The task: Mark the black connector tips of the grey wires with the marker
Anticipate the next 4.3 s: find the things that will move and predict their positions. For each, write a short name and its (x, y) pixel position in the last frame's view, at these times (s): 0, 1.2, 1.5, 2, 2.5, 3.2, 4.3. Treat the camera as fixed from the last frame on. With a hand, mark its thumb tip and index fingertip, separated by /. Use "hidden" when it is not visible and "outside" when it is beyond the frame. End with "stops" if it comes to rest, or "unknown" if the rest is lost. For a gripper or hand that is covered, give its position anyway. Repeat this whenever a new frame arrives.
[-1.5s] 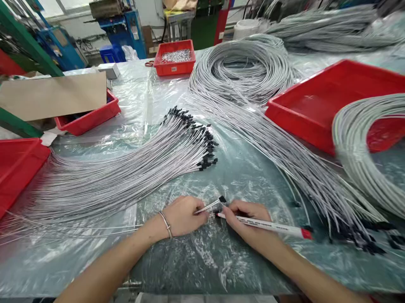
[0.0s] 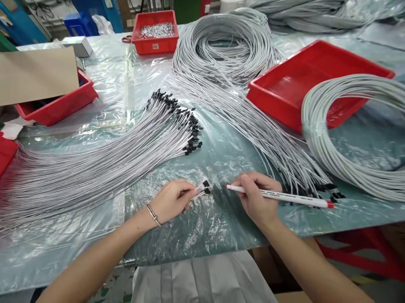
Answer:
white marker with red end: (280, 196) (246, 196) (248, 193) (274, 168) (266, 151) (256, 184) (242, 183)
small bunch of black-tipped grey wires: (196, 192) (198, 201) (198, 201) (187, 216) stops
small bunch of black-tipped grey wires: hidden hidden hidden hidden (171, 150) (213, 182) (203, 179)
left hand: (199, 191)/(195, 201) (196, 201)/(193, 204) (195, 200)/(192, 204) (198, 185)/(196, 183) (174, 133)/(172, 135) (210, 177)/(203, 188) (210, 171)/(202, 182)
right hand: (240, 177)/(233, 188) (210, 188)/(219, 201) (213, 187)/(219, 200) (234, 157)/(232, 172) (237, 139)/(229, 157) (230, 154)/(207, 155) (208, 171)/(218, 183)

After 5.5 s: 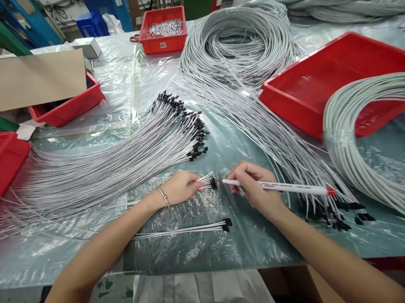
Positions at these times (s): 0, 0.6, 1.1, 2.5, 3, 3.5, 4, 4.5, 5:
white marker with red end: (278, 186) (255, 186) (258, 185) (256, 187) (255, 187) (260, 189) (259, 189) (264, 190) (274, 189)
small bunch of black-tipped grey wires: (204, 182) (202, 180) (202, 180) (203, 180) (202, 180) (202, 180) (202, 180) (202, 180) (217, 223)
left hand: (204, 183)/(201, 194) (204, 184)/(196, 194) (205, 184)/(197, 195) (204, 183)/(197, 195) (205, 183)/(198, 195) (204, 183)/(197, 195) (205, 183)/(197, 195) (204, 182)/(197, 194) (223, 248)/(208, 223)
right hand: (232, 171)/(231, 183) (218, 176)/(227, 191) (219, 177)/(227, 191) (220, 174)/(222, 185) (219, 173)/(220, 184) (223, 173)/(224, 184) (223, 172)/(224, 183) (227, 171)/(226, 182) (240, 165)/(231, 169)

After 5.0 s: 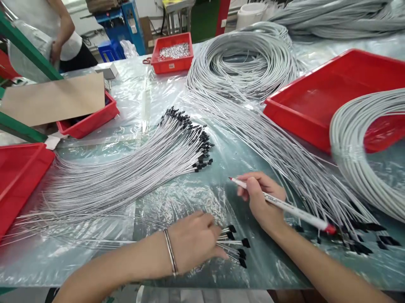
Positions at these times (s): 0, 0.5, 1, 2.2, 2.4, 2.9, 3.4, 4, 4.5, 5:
white marker with red end: (282, 205) (272, 208) (273, 206) (260, 209) (258, 208) (260, 210) (261, 212) (261, 208) (264, 197) (265, 199)
small bunch of black-tipped grey wires: (221, 237) (201, 236) stops
small bunch of black-tipped grey wires: hidden (188, 164) (180, 159) (213, 182) (214, 182) (216, 184) (215, 185) (213, 184) (210, 190) (211, 191)
left hand: (229, 265)/(214, 237) (188, 162)/(184, 160) (179, 153)/(178, 148) (216, 183)/(210, 190) (216, 184)/(210, 190) (220, 185)/(213, 190) (221, 190)/(213, 189) (214, 188)/(207, 199) (209, 191)/(199, 202) (210, 192)/(199, 203)
right hand: (245, 178)/(237, 182) (245, 179)/(228, 182) (250, 175)/(235, 177) (225, 185)/(225, 198) (224, 186)/(223, 197) (222, 189)/(222, 201) (222, 189)/(225, 202) (226, 184)/(228, 196) (228, 186)/(238, 201) (228, 187)/(240, 202)

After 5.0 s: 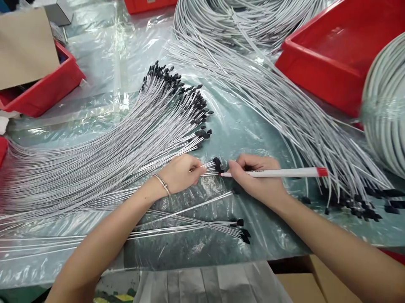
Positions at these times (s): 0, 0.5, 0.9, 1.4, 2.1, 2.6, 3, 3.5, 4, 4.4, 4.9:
white marker with red end: (273, 173) (274, 172) (274, 171) (274, 171) (271, 173) (273, 170) (295, 173) (294, 177) (274, 183) (299, 185) (278, 169)
left hand: (207, 170)/(195, 183) (207, 170)/(195, 183) (206, 170)/(194, 183) (206, 171)/(194, 184) (207, 170)/(195, 183) (206, 169)/(194, 182) (211, 174)/(205, 177) (211, 172)/(205, 177) (210, 168)/(204, 173) (215, 172)/(205, 177) (209, 173)/(204, 177)
right hand: (229, 163)/(242, 178) (230, 162)/(243, 178) (229, 159)/(239, 175) (229, 162)/(241, 178) (227, 161)/(237, 175) (228, 158)/(236, 173) (246, 153)/(244, 170) (262, 148)/(241, 154) (235, 159)/(228, 164) (270, 154)/(248, 147) (231, 159)/(241, 176)

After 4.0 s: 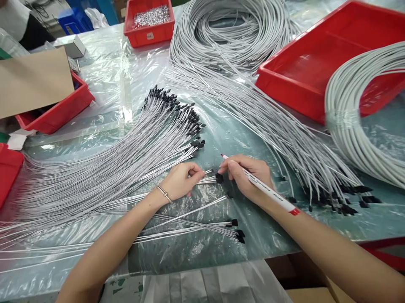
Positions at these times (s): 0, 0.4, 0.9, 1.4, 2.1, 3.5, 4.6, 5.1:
white marker with red end: (260, 184) (278, 184) (262, 172) (257, 175) (266, 175) (296, 174) (283, 249) (377, 235)
small bunch of black-tipped grey wires: (191, 230) (191, 230) (191, 230) (191, 230) (191, 230) (191, 230) (212, 228) (259, 201)
small bunch of black-tipped grey wires: (199, 224) (199, 224) (199, 224) (199, 224) (199, 224) (199, 224) (212, 228) (261, 203)
small bunch of black-tipped grey wires: (208, 178) (209, 178) (207, 179) (207, 179) (208, 178) (207, 199) (212, 228) (264, 207)
left hand: (206, 174)/(202, 179) (210, 177)/(202, 183) (206, 179)/(201, 183) (207, 178)/(201, 185) (208, 178)/(201, 185) (203, 247)/(191, 199) (220, 240)/(197, 223) (57, 231)/(60, 235)
right hand: (227, 165)/(221, 170) (253, 159)/(236, 154) (223, 165)/(233, 180) (218, 168)/(230, 181) (225, 164)/(233, 179) (278, 138)/(245, 142) (222, 237)/(223, 229) unknown

